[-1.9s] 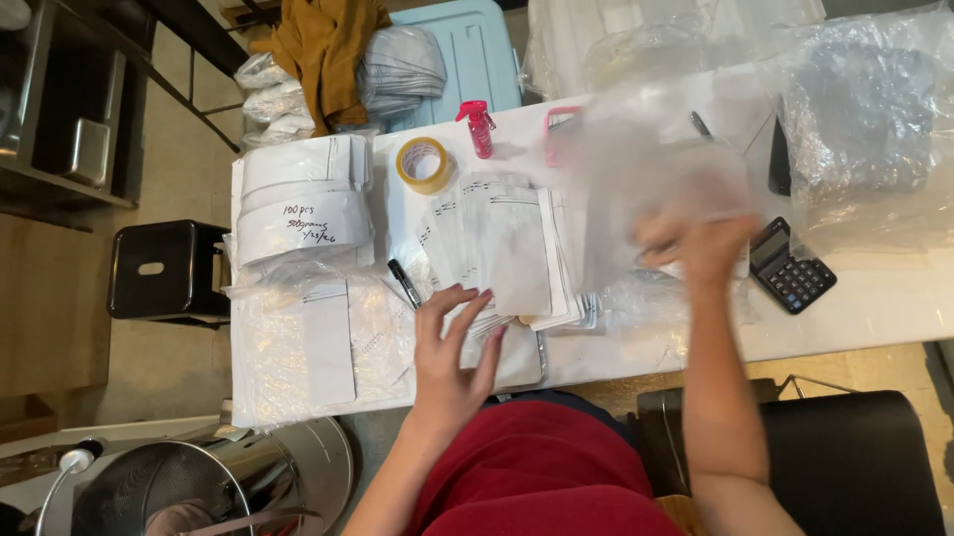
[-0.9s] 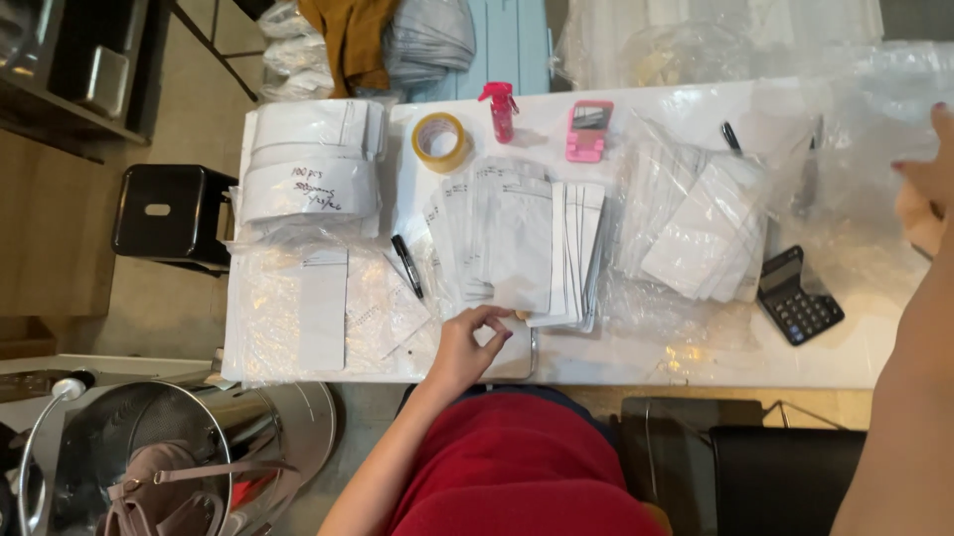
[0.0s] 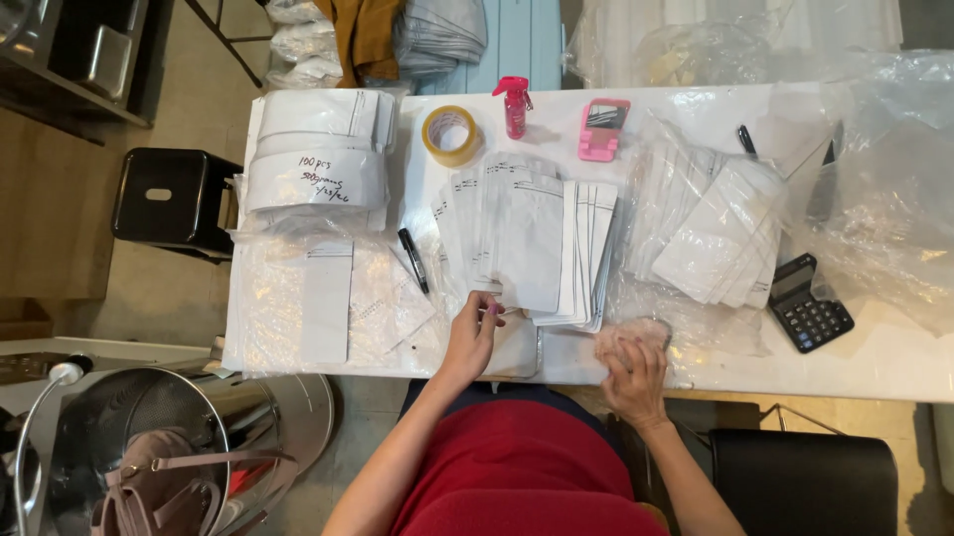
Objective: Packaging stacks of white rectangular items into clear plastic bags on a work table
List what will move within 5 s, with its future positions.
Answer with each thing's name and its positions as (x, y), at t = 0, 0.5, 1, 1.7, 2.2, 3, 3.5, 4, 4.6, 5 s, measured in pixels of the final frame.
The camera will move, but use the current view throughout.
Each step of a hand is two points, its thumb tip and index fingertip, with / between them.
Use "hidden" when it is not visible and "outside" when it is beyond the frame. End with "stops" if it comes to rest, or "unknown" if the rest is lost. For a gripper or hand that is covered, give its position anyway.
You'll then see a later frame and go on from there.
large stack of white pouches: (502, 235) (502, 235) (502, 235) (502, 235) (496, 231) (495, 222) (495, 232) (485, 241) (440, 276) (470, 325)
left hand: (490, 306)/(498, 308) (467, 311)/(474, 312) (477, 326)/(483, 330) (439, 297)/(444, 294) (458, 233)/(452, 243) (500, 221)/(454, 213) (493, 230)/(461, 215) (486, 234)/(456, 218) (448, 282)/(455, 261) (451, 339)/(468, 312)
right hand: (612, 370)/(607, 355) (590, 352)/(598, 340) (543, 326)/(534, 326) (512, 322)/(508, 323) (527, 222)/(539, 210) (503, 241)/(504, 230) (486, 234)/(534, 228) (485, 245)/(516, 229) (426, 296)/(455, 255) (462, 166)/(420, 146)

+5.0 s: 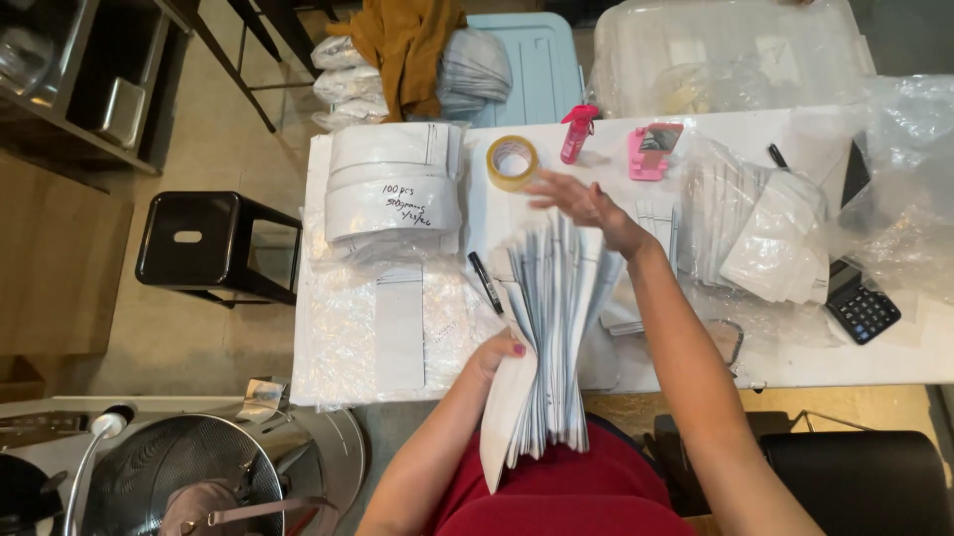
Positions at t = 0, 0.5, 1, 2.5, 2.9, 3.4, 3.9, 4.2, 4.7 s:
large stack of white pouches: (543, 342) (527, 353) (512, 334) (344, 367) (347, 342) (370, 332) (379, 327) (391, 328) (401, 316)
single white pouch: (400, 326) (400, 326) (400, 326) (400, 326) (394, 307) (415, 315) hidden hidden hidden
left hand: (532, 355)/(541, 329) (525, 338)/(545, 303) (505, 339)/(511, 301) (332, 368)/(355, 361) (350, 338)/(363, 338) (365, 331)/(376, 329) (397, 332)/(399, 323) (389, 312)/(404, 324) (380, 306)/(388, 312)
right hand: (599, 180)/(537, 168) (540, 243)/(499, 258) (614, 204)/(587, 208) (393, 342)/(418, 308) (396, 344)/(418, 290) (417, 340)/(416, 316) (351, 339)/(378, 316) (378, 345)/(401, 331) (395, 334)/(417, 330)

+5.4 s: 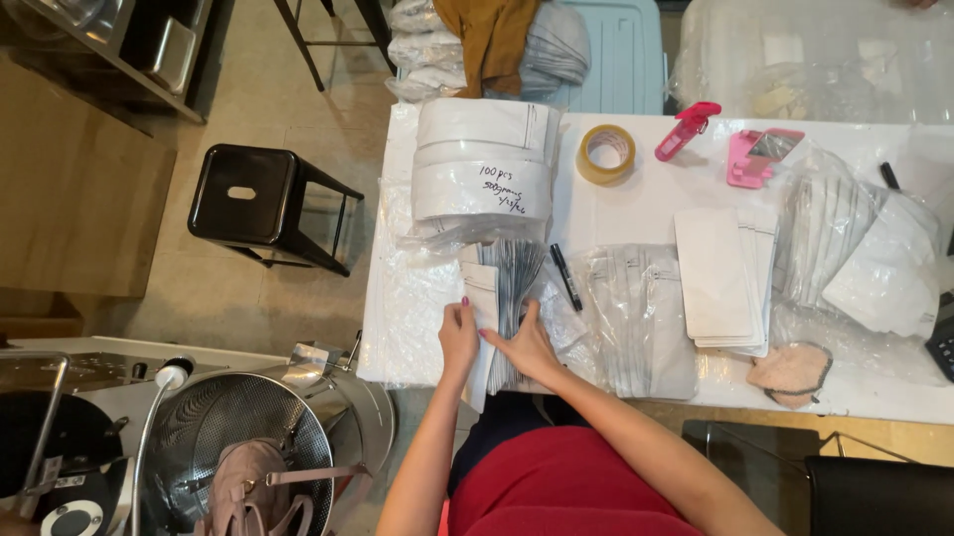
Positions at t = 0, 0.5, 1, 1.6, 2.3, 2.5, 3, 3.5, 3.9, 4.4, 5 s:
large stack of white pouches: (499, 305) (499, 302) (494, 293) (490, 285) (489, 290) (494, 291) (489, 293) (492, 295) (508, 302) stops
small stack of white pouches: (724, 278) (724, 278) (724, 278) (725, 277) (715, 275) (719, 271) (714, 276) (544, 312) (544, 307) hidden hidden
left hand: (467, 299)/(468, 309) (526, 319)/(464, 288) (512, 316)/(459, 280) (511, 311)/(460, 278) (507, 309)/(457, 278) (505, 310)/(458, 279) (498, 310)/(454, 282) (527, 302)/(460, 276) (543, 321)/(465, 272) (544, 330)/(478, 271) (543, 328)/(492, 272)
right hand: (483, 329)/(524, 301) (476, 349)/(523, 281) (517, 358)/(520, 325) (722, 271)/(778, 278) (711, 284)/(750, 266) (715, 283)/(746, 263) (700, 297)/(721, 268) (533, 325)/(568, 287) (522, 337)/(565, 284) (525, 369)/(547, 301) (576, 343)/(586, 313)

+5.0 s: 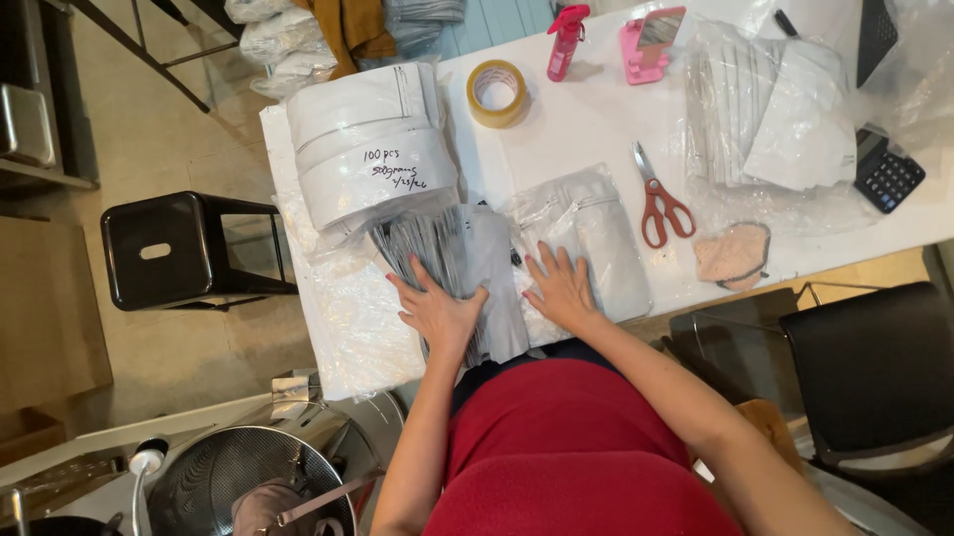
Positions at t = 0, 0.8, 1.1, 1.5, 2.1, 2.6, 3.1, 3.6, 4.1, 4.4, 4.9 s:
clear bag of white pouches: (586, 246) (605, 227) (607, 226) (607, 229) (608, 231) (605, 233) (598, 229) (598, 227) (656, 201) (671, 185) (672, 188)
black marker: (514, 255) (514, 255) (514, 255) (514, 255) (514, 255) (514, 255) (514, 255) (514, 255) (514, 255) (514, 255) (533, 218)
right hand: (527, 293)/(528, 260) (557, 267)/(547, 247) (532, 251)/(531, 233) (562, 315)/(558, 317) (566, 294)/(567, 297) (649, 178)/(647, 169) (590, 260)/(619, 190) (602, 253)/(609, 197) (654, 192)/(631, 178) (677, 208)/(653, 185) (541, 227)/(535, 217)

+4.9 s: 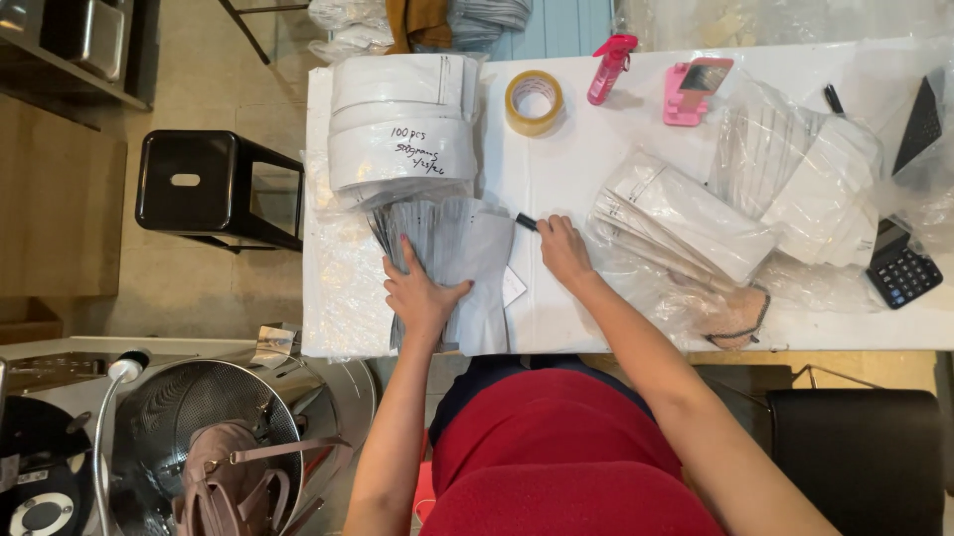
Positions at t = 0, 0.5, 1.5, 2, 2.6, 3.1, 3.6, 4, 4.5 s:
large stack of white pouches: (446, 272) (442, 270) (445, 276) (450, 276) (429, 279) (426, 277) stops
black marker: (537, 226) (537, 178) (534, 189) stops
left hand: (469, 286)/(399, 238) (468, 285)/(399, 236) (481, 296)/(391, 252) (461, 282)/(373, 256) (421, 285)/(341, 263) (423, 268)/(367, 250) (488, 272)/(479, 238) (488, 272)/(485, 241) (484, 272)/(489, 247)
right hand: (546, 240)/(542, 229) (539, 184)/(548, 166) (444, 265)/(494, 228) (464, 277)/(504, 238) (438, 296)/(489, 245) (482, 279)/(498, 253) (484, 293)/(496, 252) (509, 287)/(510, 255) (539, 277)/(523, 271)

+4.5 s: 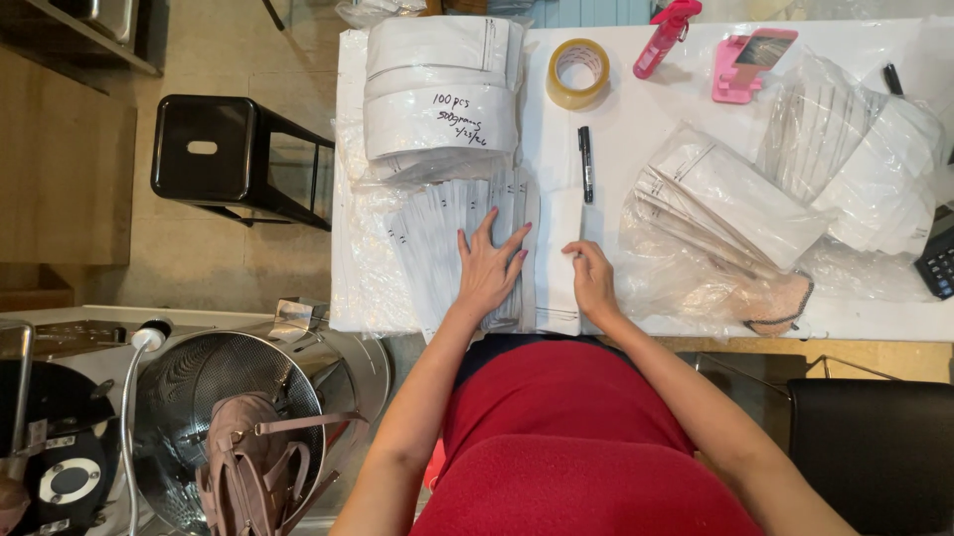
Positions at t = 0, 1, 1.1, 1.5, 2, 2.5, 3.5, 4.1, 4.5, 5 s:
left hand: (525, 251)/(530, 225) (525, 251)/(528, 224) (524, 251)/(528, 225) (522, 250)/(529, 226) (521, 249)/(529, 223) (520, 251)/(529, 224) (521, 250)/(521, 223) (516, 251)/(525, 223) (521, 250)/(527, 222) (509, 249)/(510, 212)
right hand: (578, 257)/(562, 251) (555, 253)/(550, 239) (565, 257)/(574, 209) (522, 265)/(533, 243) (560, 260)/(570, 212) (524, 257)/(534, 243) (554, 256)/(532, 239) (526, 266)/(541, 237) (546, 262)/(530, 233) (546, 254)/(538, 217)

